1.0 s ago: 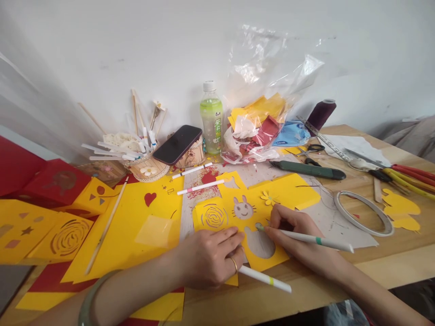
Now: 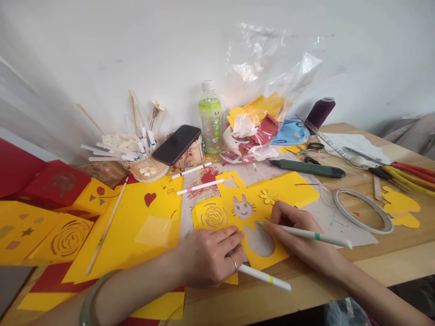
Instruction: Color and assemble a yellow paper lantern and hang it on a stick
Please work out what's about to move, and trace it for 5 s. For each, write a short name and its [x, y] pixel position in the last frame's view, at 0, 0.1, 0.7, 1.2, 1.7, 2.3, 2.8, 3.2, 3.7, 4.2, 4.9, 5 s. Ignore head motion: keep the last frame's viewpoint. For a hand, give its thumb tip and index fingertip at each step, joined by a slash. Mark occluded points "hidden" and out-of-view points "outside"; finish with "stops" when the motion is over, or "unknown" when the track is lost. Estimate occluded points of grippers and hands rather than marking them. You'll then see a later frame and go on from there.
yellow paper lantern cutout: [243, 208] [243, 208] [243, 208] [243, 208] [243, 208] [243, 208] [243, 208] [243, 208] [242, 211] [245, 216] [254, 193] [253, 188]
white marker with green band: [304, 234] [303, 236] [307, 236] [306, 236] [308, 234] [310, 233] [336, 226] [303, 207] [297, 199] [298, 195] [339, 183] [342, 178]
white marker with yellow band: [264, 277] [264, 277] [264, 277] [263, 277] [264, 277] [264, 277] [224, 201] [218, 190] [216, 188] [210, 173] [221, 140] [219, 130]
left hand: [239, 258]/[240, 250] [239, 258]/[240, 250] [238, 258]/[240, 250] [238, 258]/[240, 250] [236, 259]/[240, 250] [238, 260]/[241, 251] [226, 211]/[226, 221] [217, 199]/[219, 202] [216, 195]/[219, 202] [214, 179]/[221, 190] [222, 148]/[221, 164] [224, 142]/[221, 157]
right hand: [267, 221]/[280, 231] [266, 223]/[278, 231] [268, 222]/[280, 232] [268, 222]/[280, 231] [270, 221]/[282, 230] [270, 221]/[284, 230] [284, 205]/[298, 219] [287, 198]/[279, 187] [285, 217]/[275, 186] [285, 215]/[280, 181] [303, 197]/[333, 159] [305, 194]/[338, 153]

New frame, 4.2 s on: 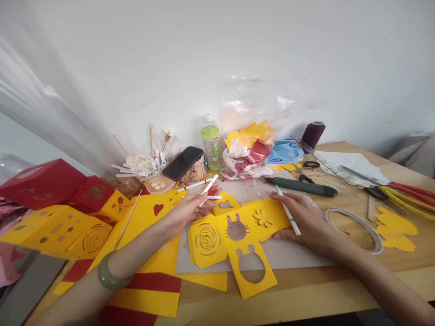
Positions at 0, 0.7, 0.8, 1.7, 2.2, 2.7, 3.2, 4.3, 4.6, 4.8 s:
yellow paper lantern cutout: [237, 229] [241, 207] [239, 203] [233, 203] [228, 205] stops
white marker with green band: [288, 212] [327, 204] [329, 200] [294, 193] [280, 245] [274, 272] [260, 257] [184, 193] [180, 195] [180, 195]
white marker with yellow band: [207, 188] [223, 161] [220, 152] [199, 182] [213, 221] [225, 242] [227, 242] [183, 192] [179, 192] [179, 192]
white marker with black band: [193, 185] [193, 185] [193, 185] [193, 185] [193, 185] [193, 185] [193, 185] [193, 185] [197, 185] [225, 211]
left hand: [209, 194]/[216, 204] [215, 169]/[215, 181] [215, 165]/[214, 176] [209, 187]/[212, 193] [223, 226]/[231, 235] [235, 249]/[238, 262] [243, 260]/[246, 259] [184, 187]/[182, 180] [176, 192]/[179, 189] [199, 216]/[201, 213]
right hand: [274, 230]/[271, 197] [284, 213]/[300, 181] [285, 210]/[303, 176] [277, 194]/[273, 176] [260, 221]/[270, 240] [251, 242]/[258, 269] [246, 228]/[250, 260] [246, 244]/[251, 254] [253, 248]/[255, 255] [247, 254]/[241, 234]

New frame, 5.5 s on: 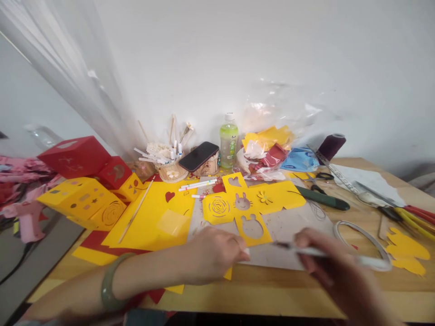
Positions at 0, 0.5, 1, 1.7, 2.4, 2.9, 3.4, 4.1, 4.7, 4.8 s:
white marker with black band: [333, 255] [282, 213] [273, 215] [276, 223] [275, 223] [275, 222] [276, 222] [278, 223] [289, 226] [290, 225]
left hand: [245, 252]/[235, 252] [249, 260]/[246, 245] stops
right hand: [301, 241]/[304, 252] [259, 212]/[267, 222] [255, 215]/[262, 220] [257, 220]/[266, 227] [256, 220]/[266, 227] [256, 219]/[266, 228] [256, 220]/[266, 228] [257, 221]/[267, 228] [267, 219]/[277, 225] [267, 219]/[277, 226]

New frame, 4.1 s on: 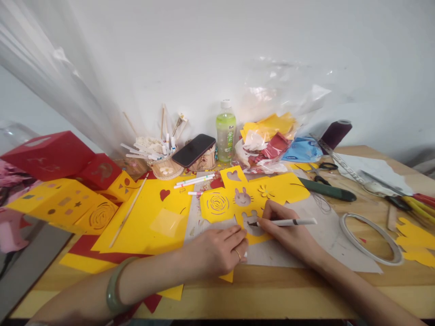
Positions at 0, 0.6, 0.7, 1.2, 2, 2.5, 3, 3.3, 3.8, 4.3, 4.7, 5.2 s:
white marker with black band: [284, 222] [297, 224] [297, 223] [293, 225] [293, 223] [294, 223] [293, 224] [295, 223] [296, 223] [293, 223] [294, 223] [298, 223]
right hand: [259, 217]/[270, 225] [270, 215]/[281, 222] [269, 215]/[281, 223] [267, 216]/[278, 226] [268, 215]/[279, 225] [268, 214]/[280, 224] [267, 215]/[278, 224] [267, 214]/[280, 224] stops

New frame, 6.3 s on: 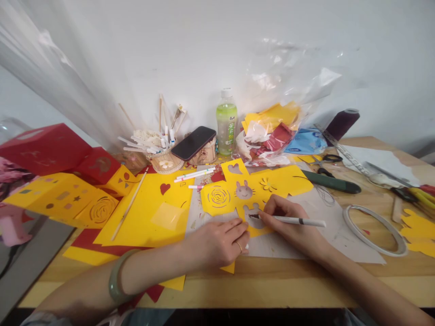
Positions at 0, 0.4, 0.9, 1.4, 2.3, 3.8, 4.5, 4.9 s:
white marker with black band: [289, 220] [307, 212] [297, 215] [294, 214] [301, 212] [287, 218] [319, 205] [311, 209]
right hand: [259, 210]/[271, 220] [271, 199]/[285, 211] [268, 206]/[281, 215] [267, 207]/[280, 215] [271, 203]/[284, 213] [260, 209]/[273, 218] [282, 191]/[294, 199] [276, 201]/[289, 208]

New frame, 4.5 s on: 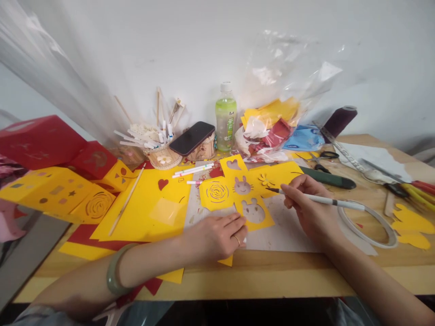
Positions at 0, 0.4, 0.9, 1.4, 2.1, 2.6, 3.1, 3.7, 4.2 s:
white marker with black band: [316, 199] [309, 203] [294, 208] [297, 207] [291, 211] [293, 209] [311, 197] [321, 194] [308, 186]
left hand: [246, 242]/[246, 229] [246, 243]/[245, 230] [247, 244]/[246, 230] [247, 243]/[245, 229] [247, 243]/[245, 229] [247, 243]/[246, 230] [246, 243]/[246, 229] [245, 245]/[248, 238] [239, 230]/[238, 226]
right hand: [280, 186]/[292, 194] [274, 196]/[286, 203] [266, 202]/[279, 209] [265, 200]/[280, 212] [263, 207]/[277, 215] [265, 207]/[279, 214] [279, 184]/[292, 199] [289, 180]/[299, 188] [299, 173]/[289, 174]

